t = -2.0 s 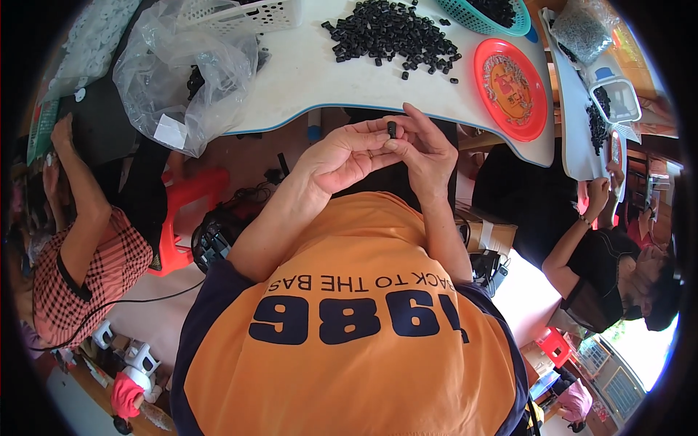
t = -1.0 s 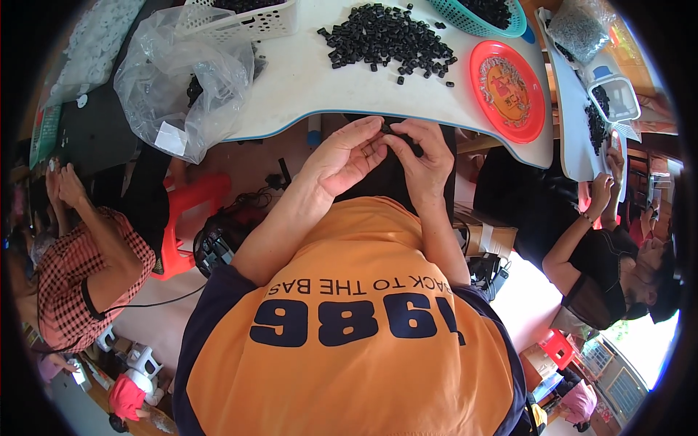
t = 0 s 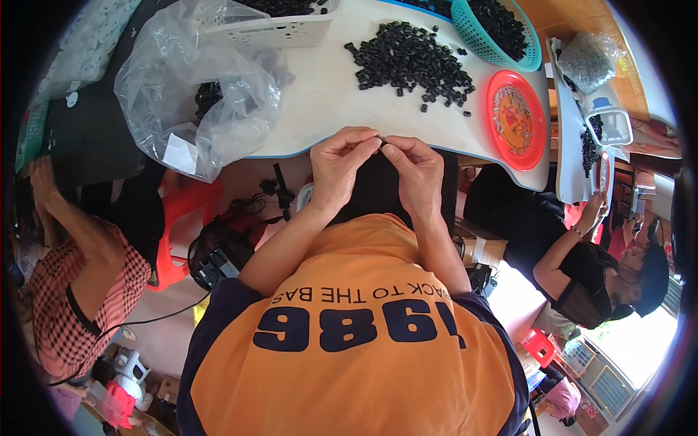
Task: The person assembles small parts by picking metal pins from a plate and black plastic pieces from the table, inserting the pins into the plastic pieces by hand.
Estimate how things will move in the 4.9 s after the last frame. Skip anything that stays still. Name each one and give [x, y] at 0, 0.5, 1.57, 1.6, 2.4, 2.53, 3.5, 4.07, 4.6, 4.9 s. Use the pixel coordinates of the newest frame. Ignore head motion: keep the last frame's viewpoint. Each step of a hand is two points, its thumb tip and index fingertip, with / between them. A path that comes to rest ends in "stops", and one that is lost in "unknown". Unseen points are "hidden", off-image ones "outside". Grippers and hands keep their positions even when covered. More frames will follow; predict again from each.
black plastic piece: [380, 140] [338, 130] [414, 169] [418, 169] [407, 155] [411, 151] [409, 140] [407, 134] [401, 137] [400, 136]
small black plastic cap: hidden hidden hidden hidden [426, 162] [431, 159] [451, 141] [461, 133] [461, 122] [458, 121]
left hand: [370, 155]/[369, 143] [327, 147]/[327, 136] [398, 184]/[403, 173] [403, 185]/[408, 174] [399, 157]/[400, 155] [398, 153]/[400, 152] [411, 158]/[412, 154] [392, 144]/[398, 142] [384, 145]/[392, 146] [384, 146]/[392, 146]
right hand: [383, 161]/[383, 151] [342, 150]/[339, 146] [409, 192]/[402, 196] [413, 194]/[406, 197] [401, 183]/[411, 175] [405, 179]/[417, 167] [427, 161]/[423, 184] [452, 144]/[440, 144] [449, 138]/[452, 125] [452, 134]/[455, 123]

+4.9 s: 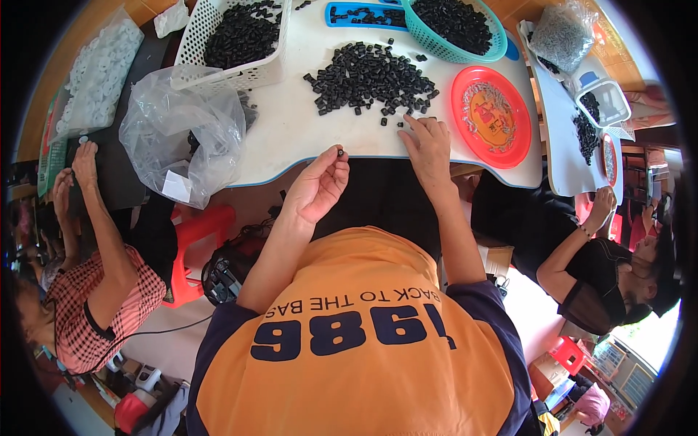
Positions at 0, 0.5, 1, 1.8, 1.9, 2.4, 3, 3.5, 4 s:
black plastic piece: [340, 152] [333, 154] [325, 150] [329, 152] [333, 152] [337, 152] [341, 156] [347, 156] [344, 161]
small black plastic cap: hidden hidden [379, 108] [337, 151] [340, 151] [343, 156] [344, 159] [348, 160] [347, 165]
left hand: [326, 163]/[334, 162] [319, 166]/[327, 165] [310, 164]/[317, 162] [312, 168]/[316, 159] [316, 169]/[320, 159] [323, 169]/[328, 156] [328, 171]/[335, 160] [330, 178]/[342, 165] [333, 182]/[343, 170]
right hand: [401, 141]/[402, 129] [375, 122]/[373, 116] [369, 121]/[370, 114] [339, 171]/[337, 161] [341, 172]/[341, 163] [339, 181]/[341, 160] [339, 183]/[326, 165] [343, 181]/[332, 162] [340, 187]/[328, 168]

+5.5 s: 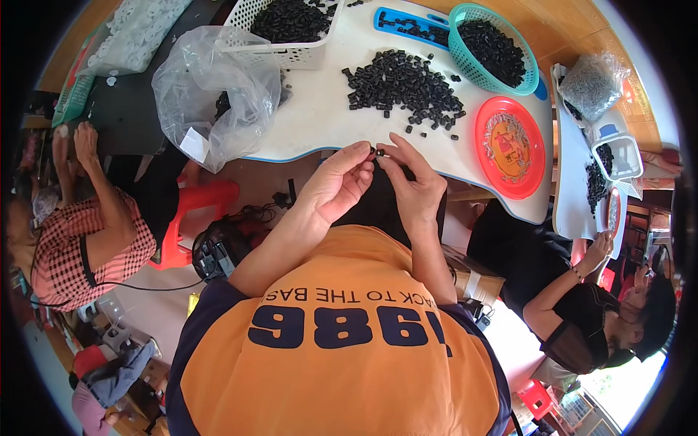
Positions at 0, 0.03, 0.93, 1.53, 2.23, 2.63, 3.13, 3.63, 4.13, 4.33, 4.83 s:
black plastic piece: [372, 150] [372, 151] [372, 148] [366, 150] hidden hidden [375, 170] [378, 175] [378, 179] [381, 171] [381, 167]
small black plastic cap: [381, 153] [380, 153] [376, 155] [374, 156] hidden hidden [377, 174] [378, 179] [379, 183] [381, 175] [381, 171]
left hand: [357, 159]/[361, 159] [357, 159]/[360, 158] [360, 162]/[364, 154] [359, 167]/[360, 159] [363, 185]/[367, 176] [360, 185]/[364, 174] [359, 179]/[363, 174] [362, 186]/[370, 178] [362, 190]/[372, 181] [365, 183]/[373, 174] [366, 182]/[373, 170]
right hand: [381, 172]/[387, 150] [381, 172]/[388, 150] [376, 174]/[381, 167] [374, 177]/[377, 147] [364, 204]/[362, 177] [361, 200]/[360, 177] [362, 195]/[365, 174] [366, 197]/[371, 176] [367, 201]/[370, 178] [372, 196]/[377, 172] [377, 193]/[381, 170]

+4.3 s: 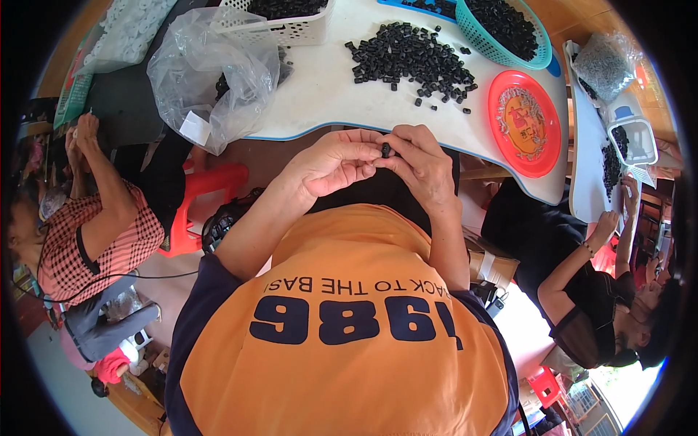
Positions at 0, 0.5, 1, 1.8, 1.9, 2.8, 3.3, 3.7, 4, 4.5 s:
black plastic piece: [386, 149] [386, 145] [384, 145] [383, 135] [372, 93] hidden hidden hidden hidden hidden
small black plastic cap: [386, 154] [387, 149] [386, 148] [384, 138] [372, 97] hidden hidden hidden hidden hidden
black plastic piece: hidden hidden hidden hidden hidden hidden [410, 95] [401, 97] [429, 115] [430, 119]
small metal pin: hidden hidden hidden hidden hidden hidden hidden hidden [481, 113] [449, 122]
left hand: [369, 162]/[377, 153] [371, 161]/[377, 148] [368, 158]/[375, 150] [363, 136]/[373, 132] [347, 94]/[360, 90] [421, 115]/[418, 109] [409, 109]/[410, 103] [389, 107]/[393, 102] [416, 128]/[420, 117] [418, 136]/[421, 125]
right hand: [377, 176]/[382, 151] [383, 172]/[386, 148] [382, 171]/[383, 147] [383, 174]/[396, 134] [398, 171]/[412, 134] [527, 168]/[527, 161] [508, 130]/[510, 128] [515, 123]/[513, 120] [485, 131]/[482, 122] [449, 138]/[450, 126]

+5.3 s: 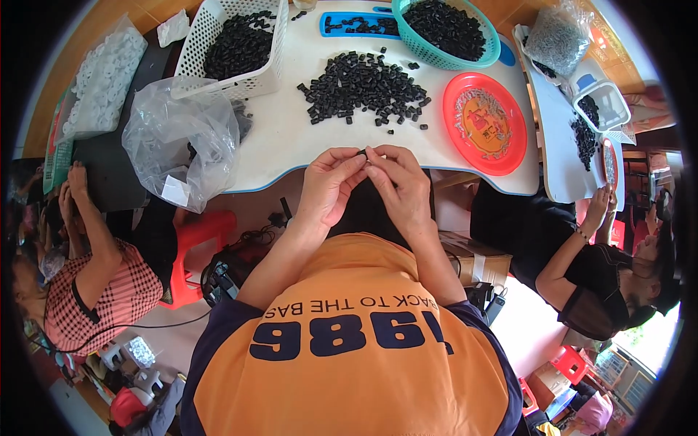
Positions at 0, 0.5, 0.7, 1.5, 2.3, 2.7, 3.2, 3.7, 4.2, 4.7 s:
small black plastic cap: [390, 132] [390, 132] [392, 131] [361, 154] [357, 174] [358, 191] [358, 188] [369, 173] [375, 171] [376, 171]
black plastic piece: [362, 153] [332, 149] [338, 148] [349, 155] [349, 178] [351, 196] [350, 190] [361, 175] [366, 173] [370, 173]
small metal pin: [365, 157] [335, 151] [339, 150] [354, 156] hidden hidden hidden hidden hidden hidden
left hand: [350, 171]/[350, 164] [323, 170]/[323, 161] [326, 168]/[326, 160] [337, 174]/[339, 163] [336, 198]/[340, 184] [340, 205]/[349, 186] [337, 203]/[348, 191] [349, 187]/[355, 185] [353, 185]/[357, 184] [355, 187]/[360, 179]
right hand: [368, 180]/[366, 166] [388, 122]/[388, 117] [390, 146]/[391, 141] [362, 173]/[360, 162] [354, 201]/[357, 192] [343, 219]/[344, 196] [341, 218]/[341, 199] [366, 205]/[368, 191] [376, 194]/[377, 185] [377, 192]/[375, 183]

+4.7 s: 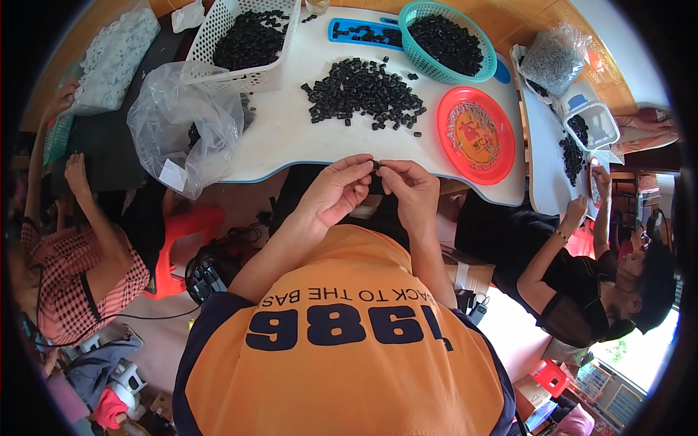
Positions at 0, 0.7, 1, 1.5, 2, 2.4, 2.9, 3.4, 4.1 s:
small black plastic cap: [378, 166] [392, 166] [392, 172] [409, 175] [406, 181] [411, 180] [403, 182] [401, 181] hidden
black plastic piece: [375, 165] [389, 162] [391, 169] [408, 171] [406, 177] [411, 175] [401, 178] [400, 178] hidden
left hand: [360, 177]/[365, 170] [378, 174]/[381, 167] [377, 177]/[384, 170] [394, 185]/[403, 176] [393, 187]/[401, 181] [398, 192]/[405, 182] [389, 192]/[396, 184] [387, 186]/[393, 182] [270, 51]/[286, 49]
right hand: [381, 183]/[379, 175] [389, 184]/[390, 175] [386, 192]/[384, 174] [401, 192]/[400, 176] [396, 198]/[397, 180] [401, 197]/[402, 179] [392, 199]/[392, 182] [390, 198]/[389, 180] [423, 154]/[425, 141]

